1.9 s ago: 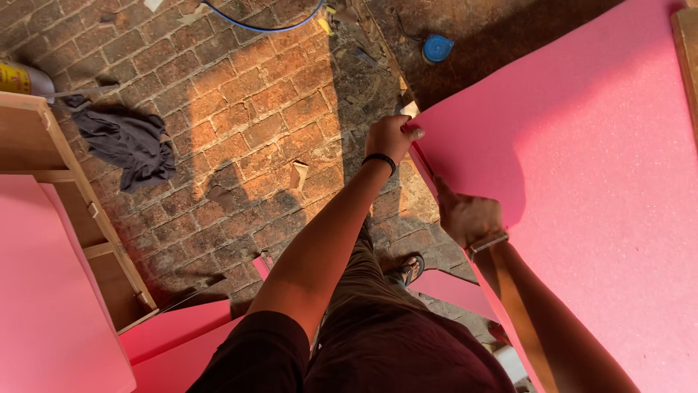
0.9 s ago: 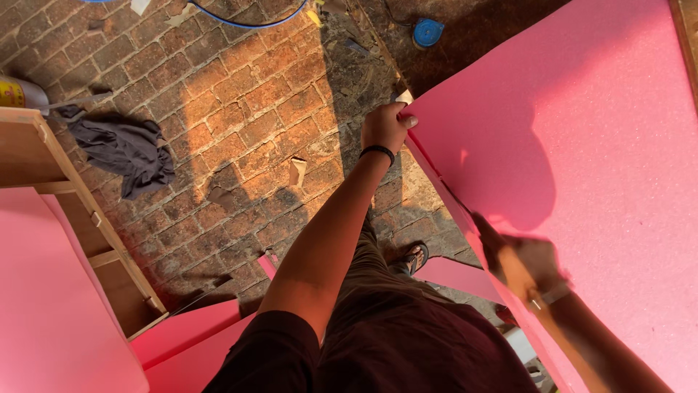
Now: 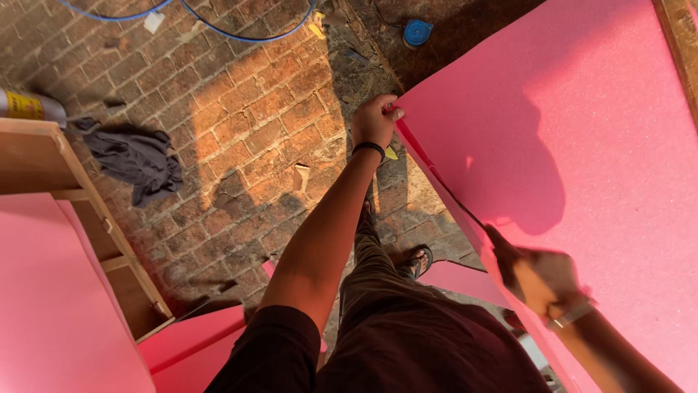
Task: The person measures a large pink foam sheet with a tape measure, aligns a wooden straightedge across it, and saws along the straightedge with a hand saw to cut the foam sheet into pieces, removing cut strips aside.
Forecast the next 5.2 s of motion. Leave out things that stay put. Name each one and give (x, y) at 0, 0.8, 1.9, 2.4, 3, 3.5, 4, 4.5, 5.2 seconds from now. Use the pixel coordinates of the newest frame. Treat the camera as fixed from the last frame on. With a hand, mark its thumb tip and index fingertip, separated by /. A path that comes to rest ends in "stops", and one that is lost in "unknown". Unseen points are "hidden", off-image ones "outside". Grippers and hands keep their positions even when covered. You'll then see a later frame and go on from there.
hand saw blade: (457, 200) (444, 189) (459, 208) (460, 208) (453, 204) (467, 217) (485, 240) (483, 238) (478, 231)
thin pink foam strip: (410, 142) (410, 156) (406, 143) (407, 140) (408, 142) (410, 150) (416, 164) stops
left hand: (399, 110)/(392, 96) (419, 158)/(389, 150) (432, 150)/(406, 135) (432, 149)/(410, 138) (429, 147)/(409, 135) (474, 185)/(435, 167) (472, 183)/(455, 188) (470, 180)/(454, 185) (468, 180)/(455, 181)
right hand: (492, 249)/(478, 216) (483, 238)/(474, 219) (492, 245)/(474, 215) (497, 243)/(478, 220) (490, 247)/(478, 224) (496, 251)/(480, 227) (516, 277)/(501, 249) (513, 276)/(501, 249) (511, 273)/(495, 245)

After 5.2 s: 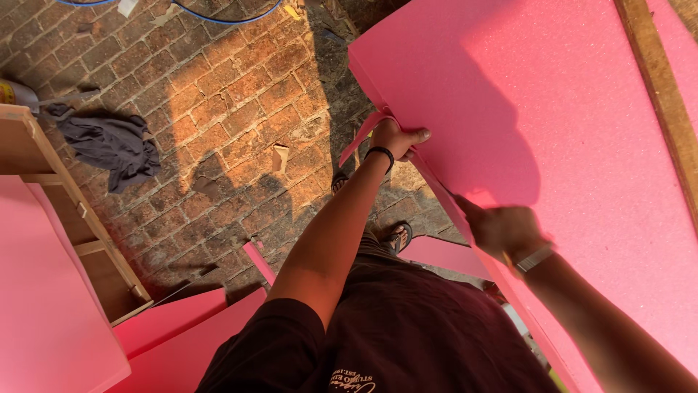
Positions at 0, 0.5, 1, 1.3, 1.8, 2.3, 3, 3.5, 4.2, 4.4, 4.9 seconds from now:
hand saw blade: (438, 181) (459, 204) (453, 203) (450, 197) (455, 204) (438, 151) (533, 180) (531, 344) (480, 223) (477, 222) (471, 218)
thin pink foam strip: (377, 118) (376, 119) (377, 118) (377, 118) (376, 116) (376, 176) (388, 188) (427, 257) (442, 199) (436, 193) (438, 200)
left hand: (429, 133)/(418, 137) (429, 133)/(418, 138) (428, 132)/(415, 137) (428, 132)/(415, 138) (418, 131)/(404, 135) (358, 163)/(359, 167) (375, 174)/(374, 180) (425, 251)/(418, 244) (431, 200)/(430, 197) stops
right hand: (470, 218)/(456, 194) (483, 243)/(474, 215) (487, 245)/(476, 217) (479, 235)/(464, 206) (484, 254)/(472, 215) (477, 211)/(479, 188) (491, 257)/(499, 258) (477, 382)/(471, 376) (516, 287)/(523, 274) (513, 288)/(513, 255) (502, 264)/(496, 235)

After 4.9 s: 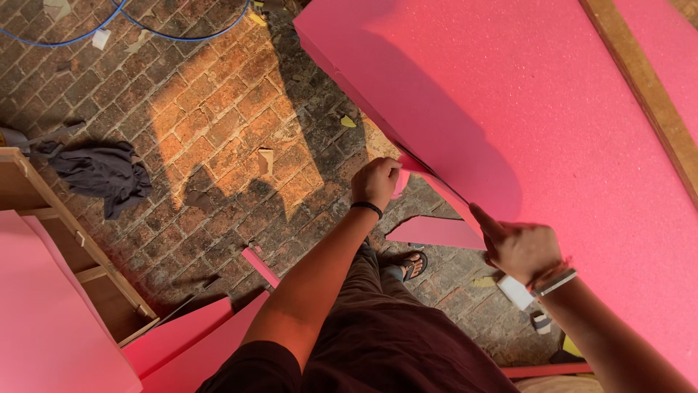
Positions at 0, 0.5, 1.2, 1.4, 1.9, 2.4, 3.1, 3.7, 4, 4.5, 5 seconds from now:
hand saw blade: (436, 177) (437, 179) (430, 173) (434, 177) (424, 171) (432, 177) (466, 205) (449, 195) (473, 216) (476, 220) (481, 228)
thin pink foam strip: (407, 169) (404, 196) (397, 169) (398, 169) (400, 172) (403, 178) (404, 186) (402, 192) (400, 195) (406, 199) (404, 207)
left hand: (396, 168)/(396, 165) (395, 172)/(396, 171) (385, 174)/(385, 172) (384, 175)/(383, 174) (381, 177)/(380, 175) (377, 185)/(377, 182) (373, 186)/(373, 183) (366, 189)/(367, 186) (362, 191)/(363, 188) (355, 193)/(356, 192) (350, 198)/(351, 196)
right hand: (472, 216)/(462, 190) (465, 232)/(457, 189) (477, 211)/(460, 192) (483, 217)/(466, 194) (479, 210)/(461, 190) (482, 217)/(464, 195) (503, 248)/(486, 216) (507, 243)/(485, 217) (519, 268)/(499, 233) (513, 260)/(498, 232) (521, 287)/(506, 241)

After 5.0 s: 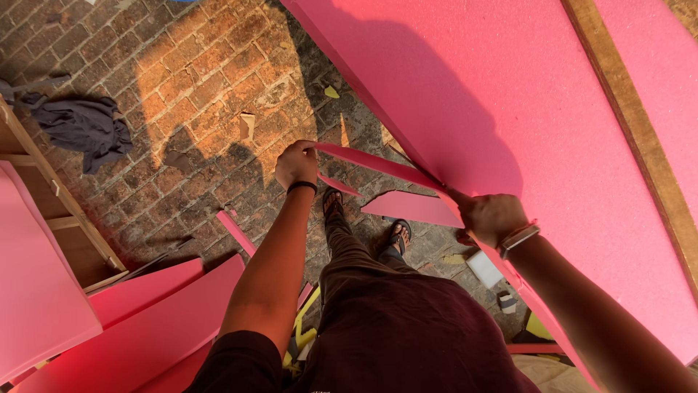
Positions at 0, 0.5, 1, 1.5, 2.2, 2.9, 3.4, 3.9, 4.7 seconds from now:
hand saw blade: (431, 178) (448, 196) (452, 201) (444, 195) (474, 224) (450, 207) (460, 215) (479, 232) (501, 259)
thin pink foam strip: (364, 160) (363, 166) (429, 202) (424, 192) (428, 209) (426, 208) (419, 205) (420, 208) (411, 227)
left hand: (310, 147)/(312, 146) (309, 152)/(312, 150) (424, 193)/(425, 209) (423, 192)/(407, 186) (419, 187)/(411, 175) (407, 190)/(399, 180) (399, 188)/(390, 178) (389, 195)/(378, 185) (364, 212)/(352, 207)
right hand: (463, 236)/(454, 192) (476, 243)/(463, 207) (493, 264)/(491, 233) (470, 247)/(465, 207) (513, 267)/(498, 240) (495, 268)/(485, 234) (504, 270)/(495, 239) (524, 270)/(506, 248) (540, 296)/(524, 273)

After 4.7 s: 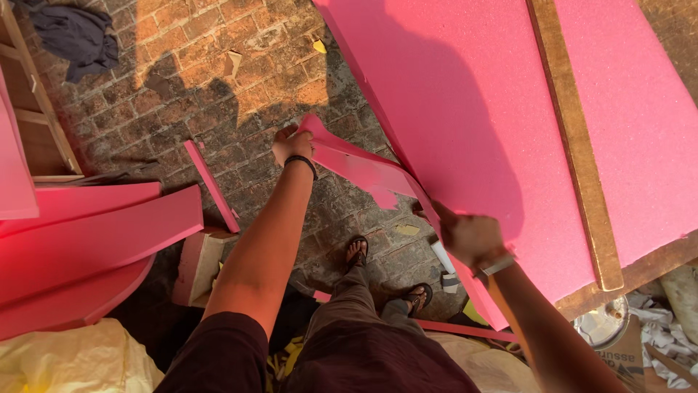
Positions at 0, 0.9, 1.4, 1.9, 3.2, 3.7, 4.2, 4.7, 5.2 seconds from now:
hand saw blade: (421, 189) (447, 228) (436, 211) (437, 208) (452, 239) (458, 252) (449, 242) (449, 242) (454, 256)
thin pink foam strip: (352, 160) (358, 173) (411, 199) (411, 203) (405, 199) (403, 202) (397, 200) (390, 203) (392, 214)
left hand: (308, 134)/(297, 128) (305, 154)/(307, 153) (417, 206)/(406, 203) (421, 212)/(403, 201) (408, 209)/(390, 197) (401, 207)/(386, 197) (390, 202)/(373, 192) (386, 204)/(366, 192) (382, 209)/(364, 200)
right hand: (450, 229)/(439, 205) (495, 298)/(486, 264) (466, 265)/(460, 242) (466, 255)/(457, 231) (487, 296)/(477, 265) (486, 299)/(475, 267) (478, 288)/(468, 262) (482, 289)/(466, 258) (489, 311)/(478, 280)

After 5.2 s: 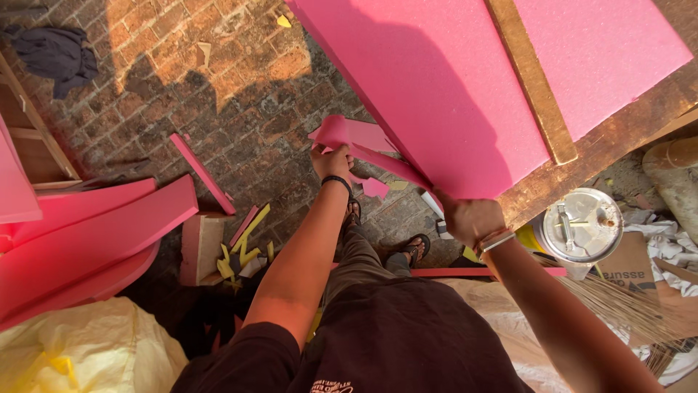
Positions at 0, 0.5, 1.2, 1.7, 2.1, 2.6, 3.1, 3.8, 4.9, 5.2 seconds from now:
hand saw blade: (420, 176) (432, 185) (470, 234) (470, 234) (479, 262) (337, 128) (268, 16) outside outside outside
thin pink foam strip: (358, 151) (362, 157) (365, 163) (370, 166) (334, 158) (222, 136) (82, 100) (153, 64) hidden hidden
left hand: (346, 146)/(328, 142) (343, 147)/(325, 143) (345, 141)/(324, 135) (342, 144)/(321, 139) (314, 141)/(296, 134) (166, 104)/(157, 105) (35, 51)/(26, 54) outside outside outside
right hand: (462, 223)/(447, 196) (476, 239)/(461, 209) (501, 273)/(485, 241) (500, 279)/(486, 246) (505, 292)/(486, 262) (374, 172)/(371, 146) (300, 67)/(308, 49) outside outside outside

